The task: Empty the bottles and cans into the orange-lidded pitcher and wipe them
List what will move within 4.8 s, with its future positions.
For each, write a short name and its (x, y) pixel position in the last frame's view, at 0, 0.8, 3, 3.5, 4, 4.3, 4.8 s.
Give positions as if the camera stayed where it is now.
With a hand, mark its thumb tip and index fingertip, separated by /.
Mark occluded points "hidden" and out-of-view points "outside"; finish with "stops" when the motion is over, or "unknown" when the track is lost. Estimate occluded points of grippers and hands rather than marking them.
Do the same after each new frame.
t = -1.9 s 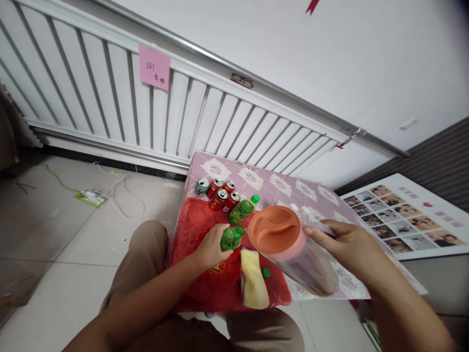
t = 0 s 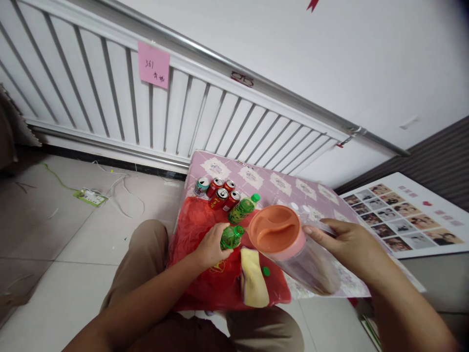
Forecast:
clear pitcher with orange lid: (292, 249) (293, 249) (275, 227) (271, 227) stops
green bottle cap: (266, 271) (266, 271) (266, 271) (266, 271) (265, 273) (266, 274) (279, 273)
right hand: (302, 226)/(311, 238) (300, 226)/(309, 238) (302, 240)/(292, 248) (293, 252)/(283, 247) (264, 273)/(264, 263) (264, 272)/(262, 268) (283, 273)/(277, 268)

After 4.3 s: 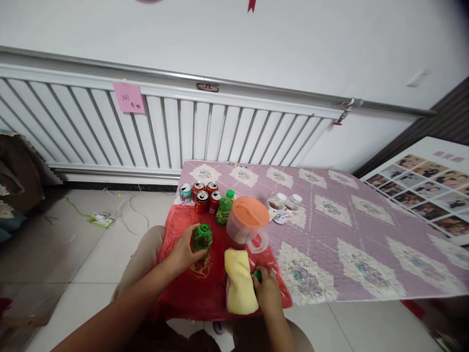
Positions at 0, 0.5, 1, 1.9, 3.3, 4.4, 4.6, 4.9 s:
green bottle cap: (257, 275) (255, 269) (218, 231) (205, 225) stops
right hand: (254, 273)/(254, 269) (258, 267)/(256, 264) (213, 232)/(221, 224) (204, 229)/(205, 218) (200, 227)/(207, 228) (196, 231)/(210, 219) (202, 231)/(206, 214) (198, 231)/(206, 225)

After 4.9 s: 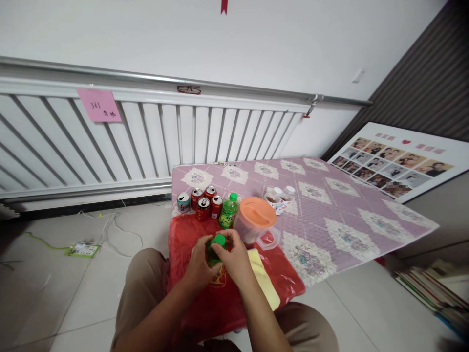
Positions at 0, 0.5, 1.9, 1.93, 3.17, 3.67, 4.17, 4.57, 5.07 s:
yellow cleaning cloth: (265, 280) (265, 280) (265, 280) (252, 289) (207, 237) (232, 253) (231, 248) (239, 243) (232, 254)
right hand: (214, 244)/(219, 235) (236, 234)/(224, 237) (241, 245)/(238, 236) (242, 249)/(239, 240) (219, 247)/(210, 231) (230, 249)/(231, 239) (228, 245)/(232, 232) (238, 244)/(242, 233) (229, 251)/(234, 240)

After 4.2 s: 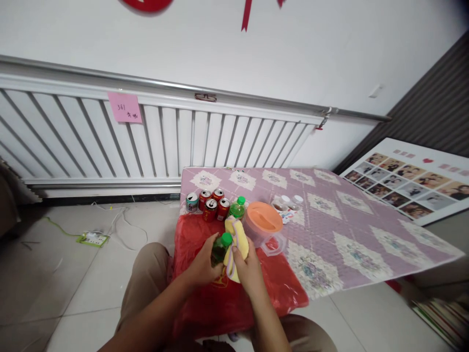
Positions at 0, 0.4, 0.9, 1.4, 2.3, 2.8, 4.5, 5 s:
green plastic bottle: (219, 251) (220, 248) (218, 249) (217, 250) (220, 247) (221, 251) (218, 253) (222, 260)
green bottle cap: (227, 239) (226, 238) (225, 238) (224, 239) (227, 239) (229, 241) (209, 240) (220, 246)
yellow cleaning cloth: (236, 248) (245, 243) (236, 252) (234, 240) (238, 241) (250, 244) (264, 281) (262, 287)
left hand: (221, 263)/(219, 234) (223, 259)/(215, 234) (221, 261)/(218, 235) (226, 257)/(220, 239) (226, 259)/(219, 238) (224, 264)/(217, 237) (227, 265)/(213, 229) (220, 272)/(222, 240)
right hand: (234, 245)/(237, 234) (244, 245)/(247, 236) (233, 251)/(239, 242) (226, 249)/(241, 235) (225, 254)/(241, 241) (237, 254)/(249, 245) (239, 264)/(228, 262) (236, 266)/(227, 265)

